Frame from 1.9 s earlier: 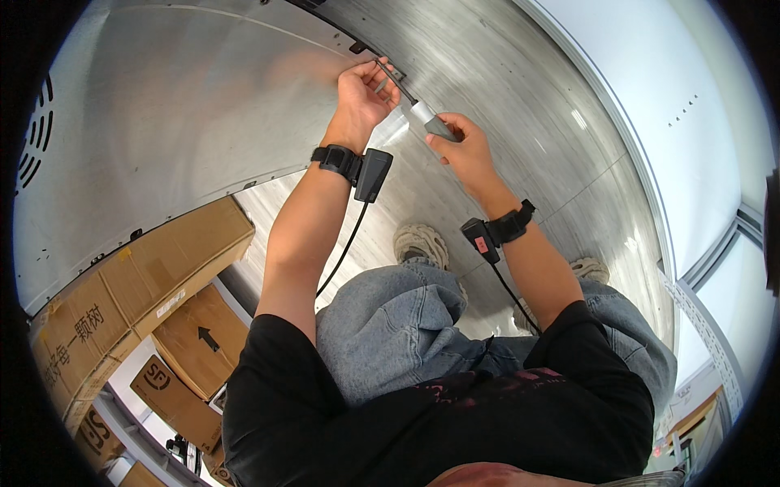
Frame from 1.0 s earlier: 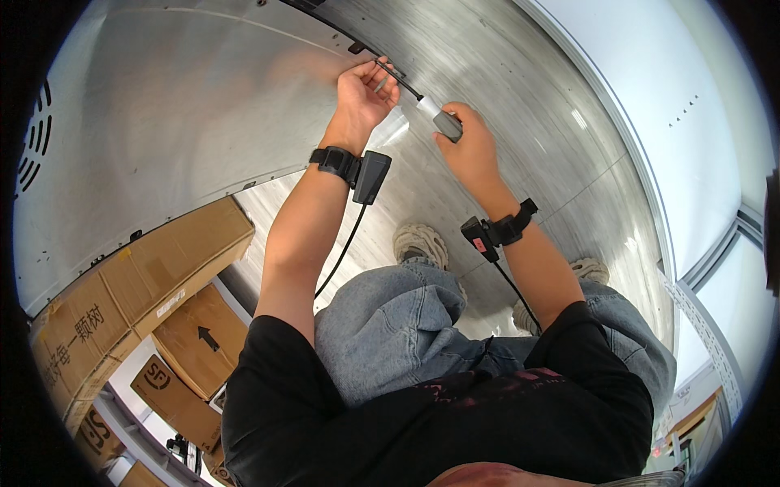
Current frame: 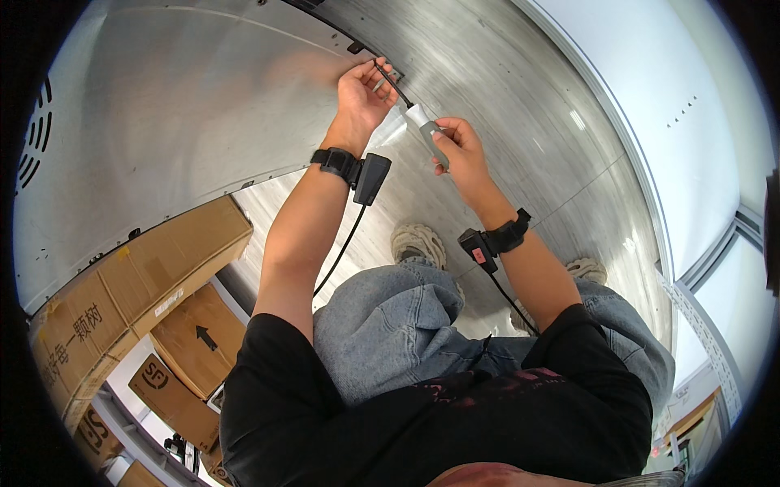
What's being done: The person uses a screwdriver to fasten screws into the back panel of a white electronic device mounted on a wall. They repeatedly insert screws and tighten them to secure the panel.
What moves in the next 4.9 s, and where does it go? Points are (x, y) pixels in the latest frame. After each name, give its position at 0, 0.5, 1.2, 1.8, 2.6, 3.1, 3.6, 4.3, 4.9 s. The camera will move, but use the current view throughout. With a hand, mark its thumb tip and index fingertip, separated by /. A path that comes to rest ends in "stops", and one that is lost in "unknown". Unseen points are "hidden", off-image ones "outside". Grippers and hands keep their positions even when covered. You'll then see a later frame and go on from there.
gray-handled screwdriver: (417, 116) (422, 111) (419, 113) (416, 117) (454, 119) (531, 136) (595, 180) (610, 200) (507, 133)
small metal screw: (374, 60) (374, 60) (374, 61) (374, 61) (410, 52) (525, 50) (654, 112) (672, 137) (667, 129)
left hand: (371, 63)/(383, 60) (370, 65)/(382, 60) (371, 62)/(381, 61) (370, 64)/(384, 62) (401, 54)/(417, 47) (503, 55)/(515, 50) (630, 105)/(630, 103) (645, 122)/(650, 116) (490, 83)/(504, 84)
right hand: (438, 134)/(435, 126) (442, 127)/(438, 122) (425, 142)/(434, 120) (425, 143)/(427, 123) (463, 149)/(465, 126) (536, 165)/(537, 140) (587, 202)/(596, 185) (600, 220)/(608, 205) (513, 161)/(512, 142)

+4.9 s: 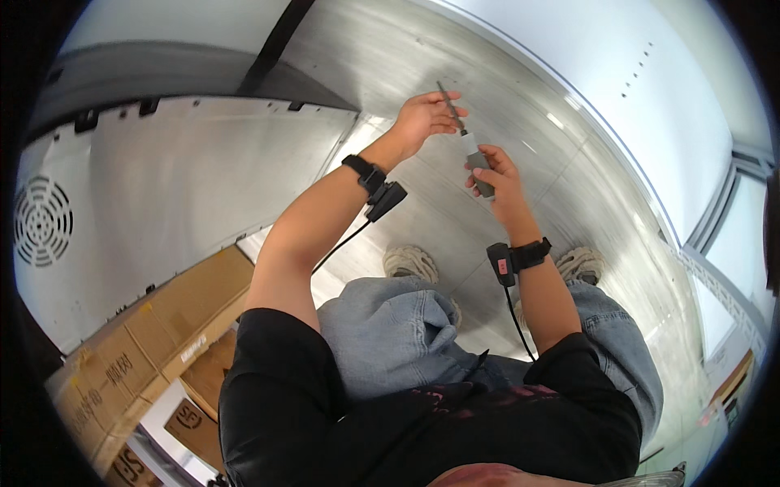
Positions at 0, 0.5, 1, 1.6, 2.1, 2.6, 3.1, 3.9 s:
gray-handled screwdriver: (469, 144) (396, 154) (388, 147) stops
left hand: (442, 100)/(457, 97) (361, 123)/(372, 118) (356, 119)/(361, 114) (357, 117)/(363, 112) stops
right hand: (480, 169)/(476, 151) (414, 170)/(413, 166) (409, 157)/(405, 161) (417, 155)/(407, 160) (418, 154)/(410, 158) (417, 150)/(413, 155) (413, 156)/(417, 149) (413, 159)/(412, 156)

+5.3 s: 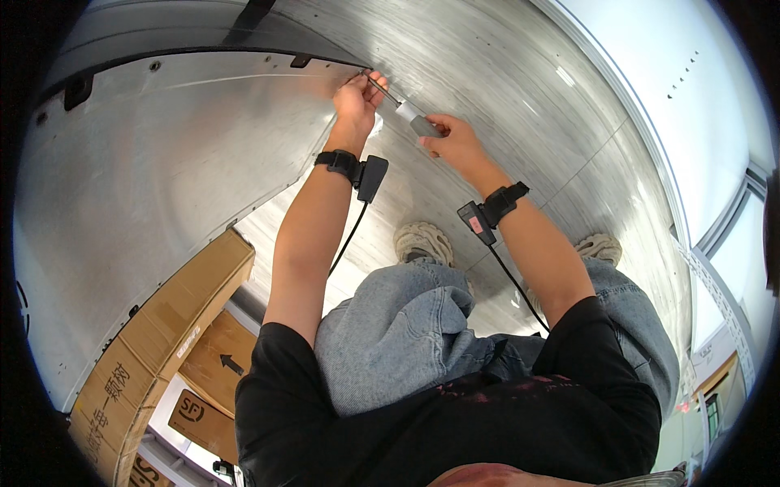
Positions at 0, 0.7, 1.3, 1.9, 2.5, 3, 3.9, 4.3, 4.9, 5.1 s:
gray-handled screwdriver: (407, 111) (405, 112) (405, 115) (407, 117) (487, 119) (585, 139) (587, 177) (585, 172) (569, 129) (526, 94)
small metal screw: (364, 73) (364, 73) (363, 73) (363, 73) (469, 48) (627, 78) (657, 111) (653, 111) (660, 118) hidden
left hand: (360, 76)/(371, 72) (357, 76)/(370, 70) (359, 74)/(373, 67) (361, 77)/(373, 69) (454, 44)/(467, 45) (606, 61)/(610, 69) (636, 98)/(639, 97) (632, 95)/(636, 92) (585, 68)/(584, 60) (524, 26)/(516, 2)
right hand: (420, 139)/(427, 118) (416, 135)/(422, 129) (412, 141)/(418, 128) (416, 141)/(422, 128) (504, 142)/(490, 133) (593, 165)/(580, 146) (589, 199)/(581, 181) (587, 194)/(578, 178) (578, 153)/(563, 136) (544, 120)/(520, 105)

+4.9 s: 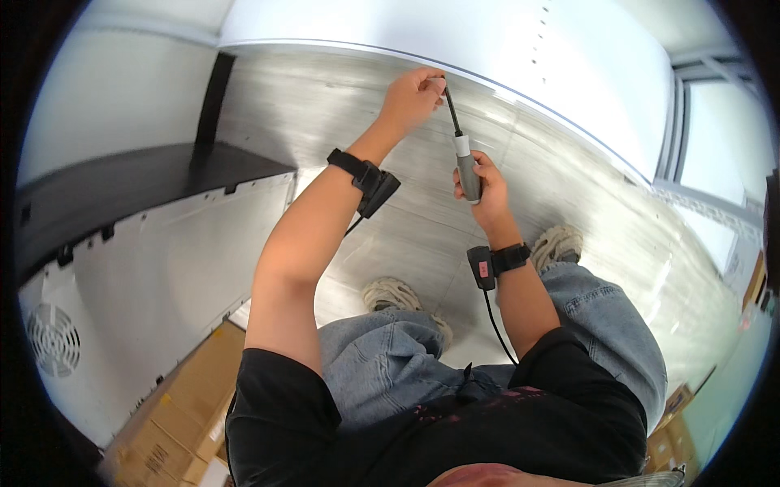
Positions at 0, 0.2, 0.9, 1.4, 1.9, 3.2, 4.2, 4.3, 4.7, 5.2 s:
gray-handled screwdriver: (462, 145) (392, 140) (239, 373) (170, 382) (164, 381) (161, 361) (165, 353) (167, 347) (164, 358) (165, 354)
left hand: (442, 84)/(444, 76) (347, 93)/(341, 74) (155, 354)/(151, 332) (112, 337)/(106, 317) (108, 328)/(102, 310) (105, 318)/(101, 292) (107, 314)/(103, 289) (108, 312)/(104, 286) (106, 316)/(102, 290) (107, 310)/(104, 286)
right hand: (478, 163)/(461, 154) (413, 155)/(394, 150) (294, 400)/(254, 366) (207, 429)/(183, 397) (199, 426)/(174, 392) (199, 409)/(176, 356) (198, 395)/(178, 342) (205, 386)/(182, 335) (196, 404)/(177, 350) (190, 396)/(177, 349)

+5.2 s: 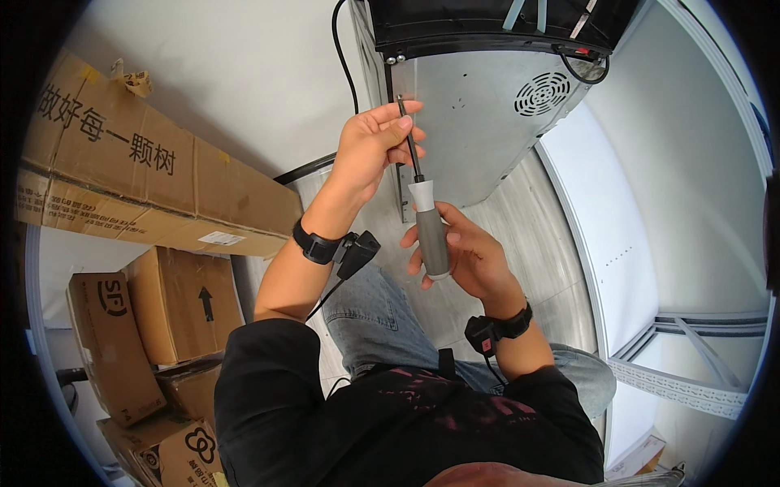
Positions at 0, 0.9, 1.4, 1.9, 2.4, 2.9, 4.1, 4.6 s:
gray-handled screwdriver: (422, 196) (434, 196) (482, 221) (592, 254) (612, 254) (615, 268) (562, 234) (476, 217)
small metal screw: (399, 96) (402, 99) (455, 140) (568, 209) (608, 211) (618, 218) hidden hidden
left hand: (408, 116)/(420, 108) (394, 102)/(420, 107) (437, 136)/(450, 132) (551, 201)/(554, 205) (599, 209)/(597, 210) (611, 216)/(610, 215) (520, 185)/(529, 185) (446, 142)/(463, 139)
right hand: (442, 238)/(420, 205) (430, 246)/(441, 213) (503, 249)/(492, 231) (602, 276)/(598, 266) (617, 266)/(612, 265) (616, 278)/(613, 276) (576, 261)/(568, 242) (494, 253)/(484, 234)

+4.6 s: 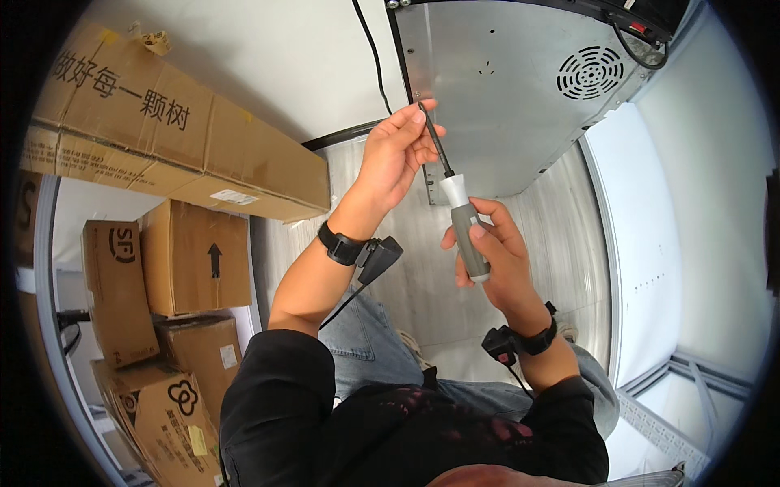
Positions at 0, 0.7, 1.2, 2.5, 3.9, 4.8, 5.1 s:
gray-handled screwdriver: (455, 190) (456, 183) (447, 191) (446, 201) (476, 229) (637, 280) (642, 291)
small metal screw: (417, 99) (417, 99) (417, 99) (417, 99) (459, 151) (649, 239) (658, 243)
left hand: (416, 113)/(435, 106) (431, 108)/(445, 107) (443, 118)/(449, 110) (452, 120)/(459, 115) (453, 130)/(466, 128) (628, 221)/(627, 225) (641, 236)/(639, 235)
right hand: (475, 228)/(465, 206) (480, 216)/(460, 201) (448, 232)/(456, 204) (446, 248)/(439, 221) (467, 276)/(475, 247) (637, 294)/(633, 291) (642, 302)/(637, 299)

